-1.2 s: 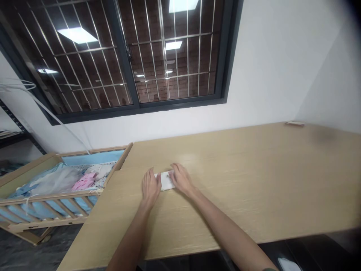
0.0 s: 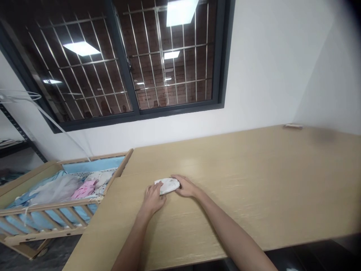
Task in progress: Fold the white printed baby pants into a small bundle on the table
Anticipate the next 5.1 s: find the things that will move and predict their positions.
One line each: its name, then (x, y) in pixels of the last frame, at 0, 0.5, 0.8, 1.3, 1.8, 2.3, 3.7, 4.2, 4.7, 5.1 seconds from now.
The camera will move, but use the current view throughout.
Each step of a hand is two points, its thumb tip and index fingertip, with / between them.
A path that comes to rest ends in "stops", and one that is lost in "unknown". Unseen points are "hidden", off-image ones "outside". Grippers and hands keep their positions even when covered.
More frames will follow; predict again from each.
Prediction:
white printed baby pants: (168, 185) (172, 188) (174, 194) (171, 194) (171, 194) (174, 190) outside outside outside (166, 238)
left hand: (164, 194)/(164, 183) (166, 186)/(162, 181) (168, 192)/(165, 189) (192, 209)/(179, 195) (191, 212)/(178, 199) (172, 200)/(167, 198) unknown
right hand: (177, 189)/(170, 177) (174, 172)/(179, 167) (173, 177)/(175, 174) (167, 188)/(160, 181) (168, 187)/(163, 180) (176, 175)/(174, 168) outside outside outside/(176, 267) (193, 181)/(188, 180)

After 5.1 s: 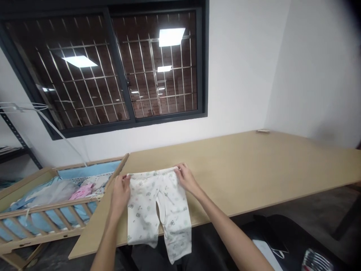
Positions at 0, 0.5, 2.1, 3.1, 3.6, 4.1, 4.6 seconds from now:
white printed baby pants: (158, 205) (167, 202) (164, 192) (152, 196) (153, 190) stops
left hand: (129, 176)/(130, 176) (150, 177)/(149, 177) (192, 205)/(193, 212) (145, 224)/(146, 223) (166, 239)/(161, 225) (166, 239)/(162, 222) (166, 232)/(167, 219)
right hand: (177, 168)/(174, 169) (178, 171)/(176, 171) (175, 165)/(176, 164) (146, 170)/(146, 168) (145, 221)/(136, 213) (149, 179)/(148, 173) (153, 179)/(148, 173)

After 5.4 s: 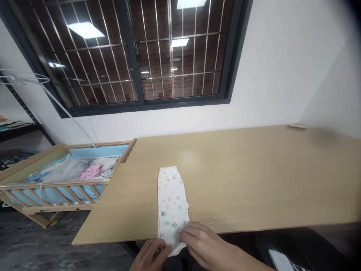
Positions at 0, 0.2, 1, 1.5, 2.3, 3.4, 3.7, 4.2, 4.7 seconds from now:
white printed baby pants: (172, 207) (172, 199) (175, 186) (170, 183) (169, 183) (171, 180) (168, 180) (169, 180) (171, 177)
left hand: (158, 250)/(172, 247) (158, 236)/(166, 226) (170, 181)/(167, 175) (179, 207)/(173, 195) (161, 199)/(165, 197) (159, 176)/(159, 171) (176, 181)/(169, 170) (167, 188)/(161, 178) (163, 184)/(166, 174)
right hand: (190, 244)/(181, 247) (187, 222)/(178, 219) (173, 170)/(171, 164) (163, 188)/(157, 180) (172, 188)/(171, 184) (181, 174)/(182, 168) (172, 183)/(168, 171) (177, 186)/(175, 172) (180, 181)/(174, 170)

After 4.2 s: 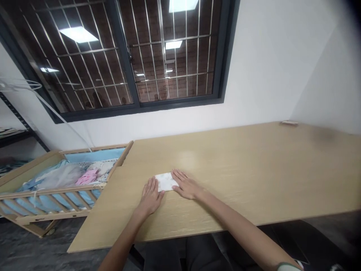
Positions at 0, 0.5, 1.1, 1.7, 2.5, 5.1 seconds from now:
white printed baby pants: (165, 181) (167, 179) (168, 183) (167, 181) (168, 184) (144, 227)
left hand: (163, 190)/(157, 179) (160, 185)/(163, 176) (162, 188)/(159, 181) (181, 203)/(173, 196) (161, 188)/(159, 189) (82, 208)/(84, 203)
right hand: (173, 187)/(171, 173) (177, 182)/(170, 171) (167, 171)/(171, 160) (159, 199)/(150, 193) (170, 171)/(170, 163) (183, 187)/(180, 180)

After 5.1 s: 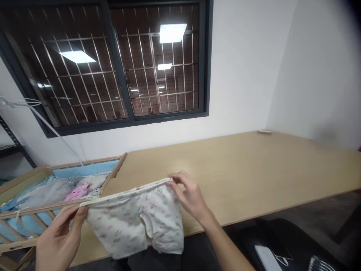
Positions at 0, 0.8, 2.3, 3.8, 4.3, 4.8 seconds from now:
white printed baby pants: (138, 218) (164, 206) (158, 198) (145, 191) stops
left hand: (85, 207)/(85, 205) (147, 175)/(145, 175) (186, 210)/(186, 218) (158, 248)/(155, 230) (165, 241)/(161, 224) (154, 241)/(155, 227)
right hand: (170, 183)/(167, 178) (176, 170)/(173, 170) (169, 163)/(169, 160) (142, 195)/(138, 187) (150, 179)/(146, 175) (161, 236)/(156, 222)

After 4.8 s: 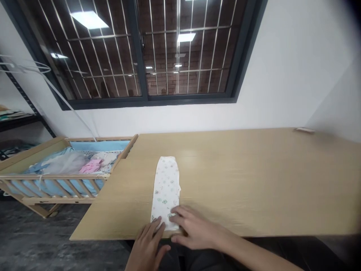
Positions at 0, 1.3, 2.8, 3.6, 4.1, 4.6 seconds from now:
white printed baby pants: (166, 192) (175, 187) (170, 184) (170, 175) (166, 174) (171, 174)
left hand: (164, 239)/(166, 224) (168, 177)/(164, 171) (161, 197)/(164, 200) (159, 170)/(158, 168) (172, 174)/(167, 164) (169, 177)/(164, 167)
right hand: (174, 239)/(168, 219) (176, 166)/(178, 158) (178, 208)/(175, 194) (179, 166)/(180, 162) (170, 174)/(167, 165) (175, 172)/(176, 163)

